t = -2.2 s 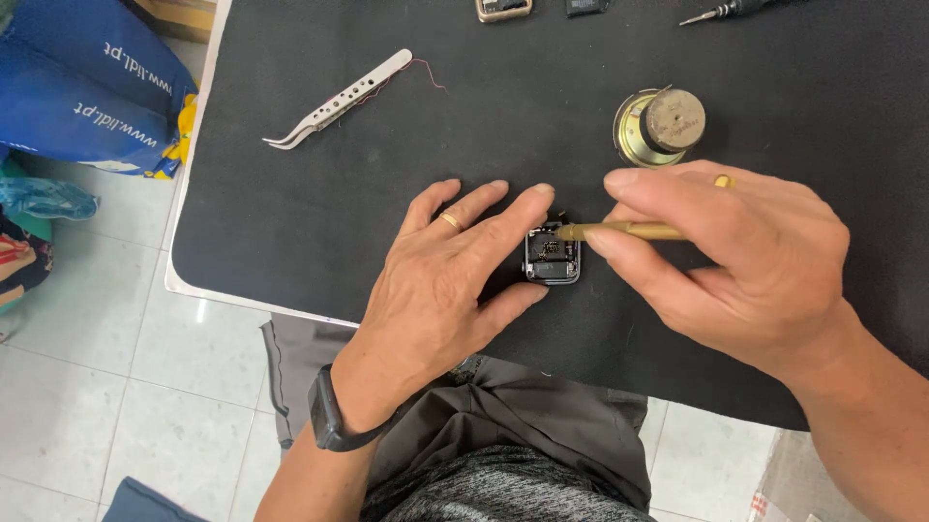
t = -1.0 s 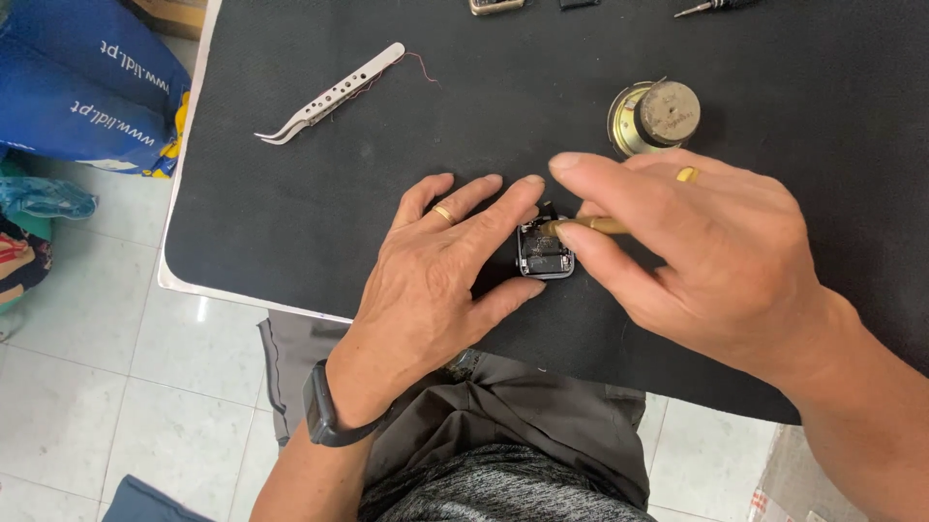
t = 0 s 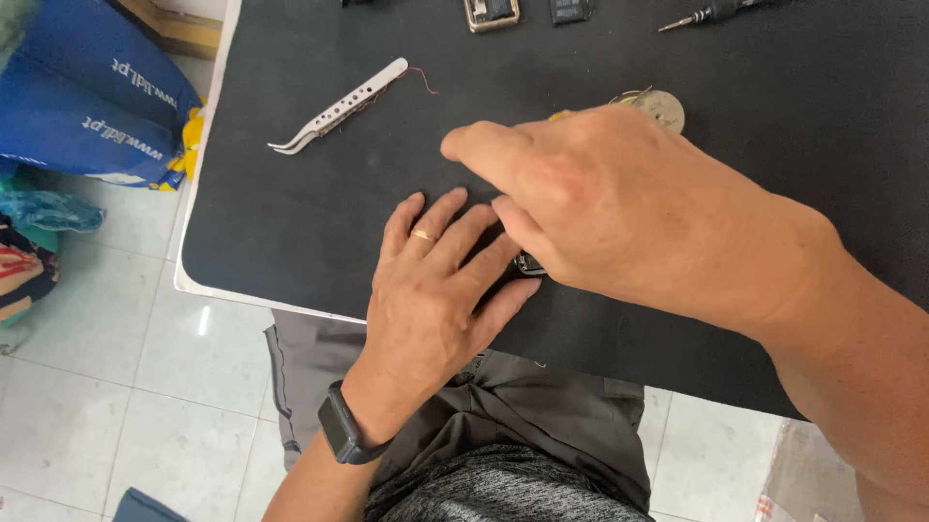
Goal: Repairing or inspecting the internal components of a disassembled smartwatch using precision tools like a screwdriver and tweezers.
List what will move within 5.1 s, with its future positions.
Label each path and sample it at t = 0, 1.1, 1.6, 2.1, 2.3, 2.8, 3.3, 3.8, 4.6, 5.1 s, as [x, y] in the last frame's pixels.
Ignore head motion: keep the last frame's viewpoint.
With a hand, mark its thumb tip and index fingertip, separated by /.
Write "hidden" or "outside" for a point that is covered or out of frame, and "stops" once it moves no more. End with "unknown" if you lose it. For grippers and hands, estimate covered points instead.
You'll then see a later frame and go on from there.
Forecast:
opened dark smartwatch body: [531, 261] [531, 261] [531, 261] [531, 261] [531, 261] [531, 261] [531, 261] [531, 261] [531, 261] [574, 239]
left hand: [533, 272]/[517, 234] [572, 307]/[543, 212] [575, 306]/[546, 225] [575, 305]/[550, 224] [574, 308]/[546, 227] [577, 310]/[549, 218] [578, 313]/[546, 218] [579, 320]/[560, 240] [556, 299]/[515, 214] [548, 273]/[551, 197]
right hand: [514, 179]/[495, 179] [521, 182]/[507, 198] [538, 195]/[501, 201] [536, 218]/[493, 209] [535, 191]/[510, 213] [540, 182]/[478, 185] [547, 178]/[501, 189] [541, 168]/[499, 182] [654, 173]/[654, 103] [670, 185]/[712, 117]

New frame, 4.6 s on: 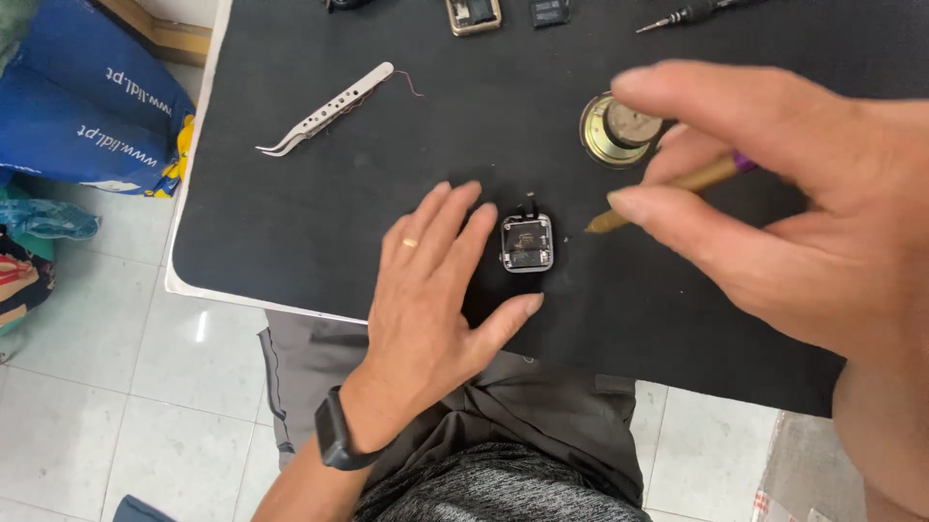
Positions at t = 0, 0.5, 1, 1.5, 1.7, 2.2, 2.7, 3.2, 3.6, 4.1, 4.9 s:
gold precision screwdriver with purple band: [685, 184] [687, 202] [672, 241] [683, 216] [685, 204] [672, 208] [682, 189] [702, 163] [711, 152] [823, 78] [738, 185]
opened dark smartwatch body: [527, 244] [533, 241] [540, 248] [534, 250] [539, 256] [539, 261] [535, 265] [532, 251] [541, 235] [554, 224] [553, 225]
left hand: [534, 297]/[491, 215] [526, 272]/[526, 198] [530, 266]/[545, 230] [544, 282]/[533, 199] [547, 279]/[543, 216] [548, 287]/[540, 219] [537, 280]/[539, 218] [536, 270]/[541, 179] [541, 260]/[571, 158] [555, 254]/[553, 160] [541, 255]/[556, 165]
right hand: [617, 173]/[611, 106] [636, 184]/[670, 119] [623, 230]/[637, 181] [636, 184]/[670, 137] [635, 180]/[674, 122] [626, 187]/[659, 127] [651, 163]/[692, 81] [688, 123]/[715, 41] [705, 105]/[730, 27] [847, 12]/[916, 24] [681, 159]/[741, 73]

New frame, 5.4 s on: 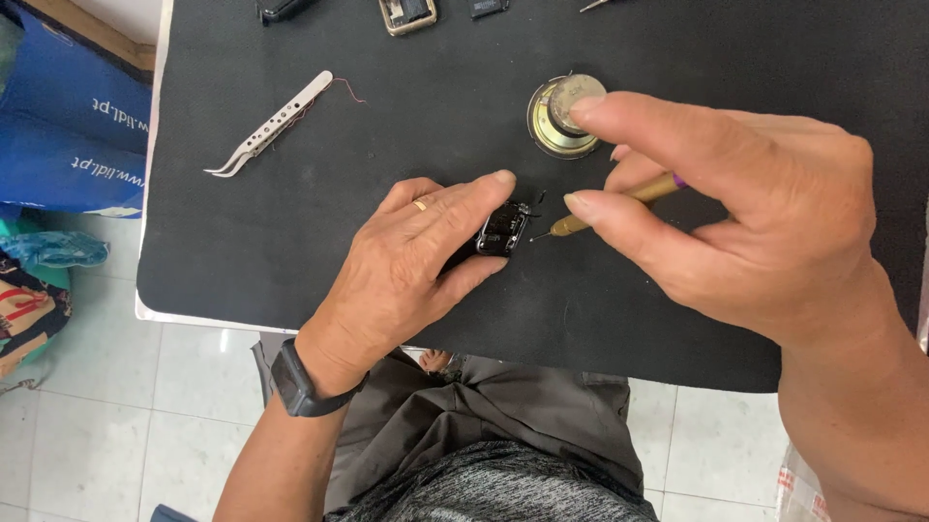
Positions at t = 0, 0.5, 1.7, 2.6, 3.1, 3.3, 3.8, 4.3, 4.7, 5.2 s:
gold precision screwdriver with purple band: [639, 196] [632, 205] [630, 205] [600, 208] [587, 214] [585, 214] [581, 219] hidden hidden hidden
left hand: [503, 251]/[501, 185] [495, 250]/[514, 194] [516, 246]/[503, 182] [533, 255]/[514, 181] stops
right hand: [579, 168]/[596, 122] [571, 178]/[586, 136] [576, 171]/[594, 131] [551, 180]/[549, 154] [543, 192]/[541, 159] [541, 191]/[537, 160] [539, 198]/[533, 163] [538, 197]/[528, 164] [553, 204]/[502, 173] [538, 201]/[477, 181]

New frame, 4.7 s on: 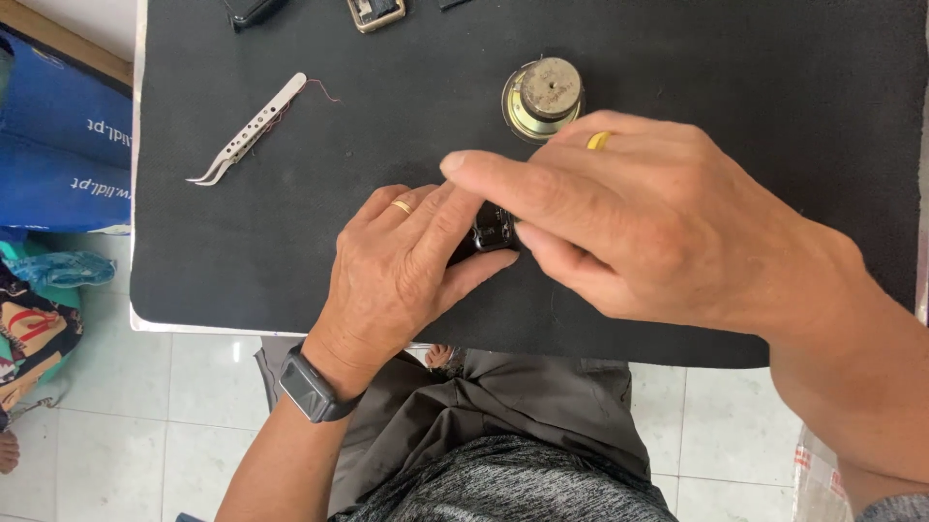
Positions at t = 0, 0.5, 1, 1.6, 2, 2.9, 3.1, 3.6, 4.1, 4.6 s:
gold precision screwdriver with purple band: hidden hidden [621, 156] [624, 220] [622, 218] [619, 220] [620, 222] [619, 222] [621, 226] [611, 230]
left hand: [516, 245]/[483, 172] [518, 241]/[479, 178] [517, 240]/[477, 159] stops
right hand: [526, 191]/[467, 162] [510, 189]/[444, 172] [591, 155]/[605, 52] [633, 220]/[675, 139] [629, 217]/[674, 138] [622, 219]/[661, 146] [624, 220]/[660, 147] [625, 219]/[664, 149] [629, 221]/[667, 157] [600, 218]/[594, 159]

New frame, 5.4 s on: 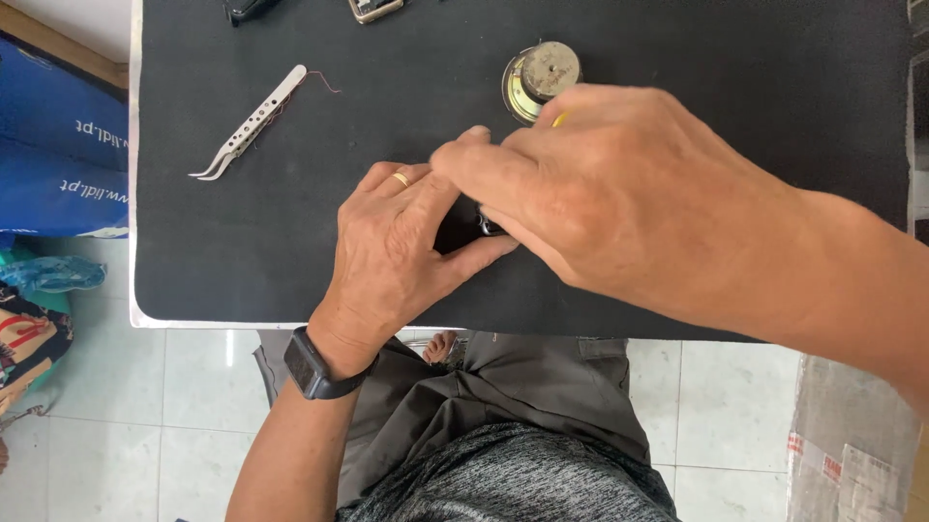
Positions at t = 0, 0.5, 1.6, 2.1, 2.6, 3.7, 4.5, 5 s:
right hand: [505, 167]/[469, 167] [507, 173]/[458, 161] [506, 186]/[443, 171] [502, 173]/[438, 169] [510, 170]/[452, 176] [490, 193]/[469, 166] [533, 172]/[449, 185] [512, 161]/[465, 177]

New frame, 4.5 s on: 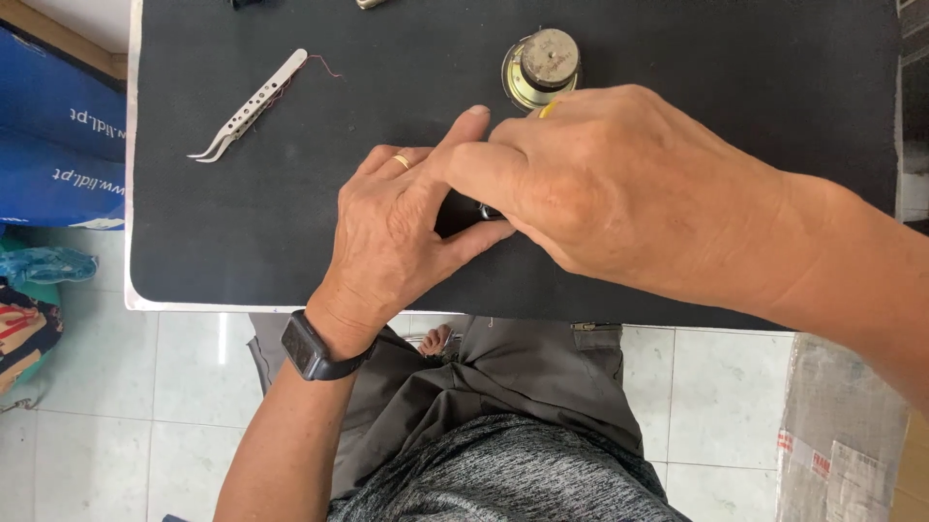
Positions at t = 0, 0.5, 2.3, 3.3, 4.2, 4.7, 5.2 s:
gold precision screwdriver with purple band: hidden hidden hidden [499, 171] [512, 166] [509, 168] [527, 159]
left hand: [519, 210]/[477, 121] [517, 210]/[475, 124] [488, 232]/[469, 125] [489, 229]/[449, 129] stops
right hand: [537, 153]/[454, 164] [516, 143]/[470, 157] unknown

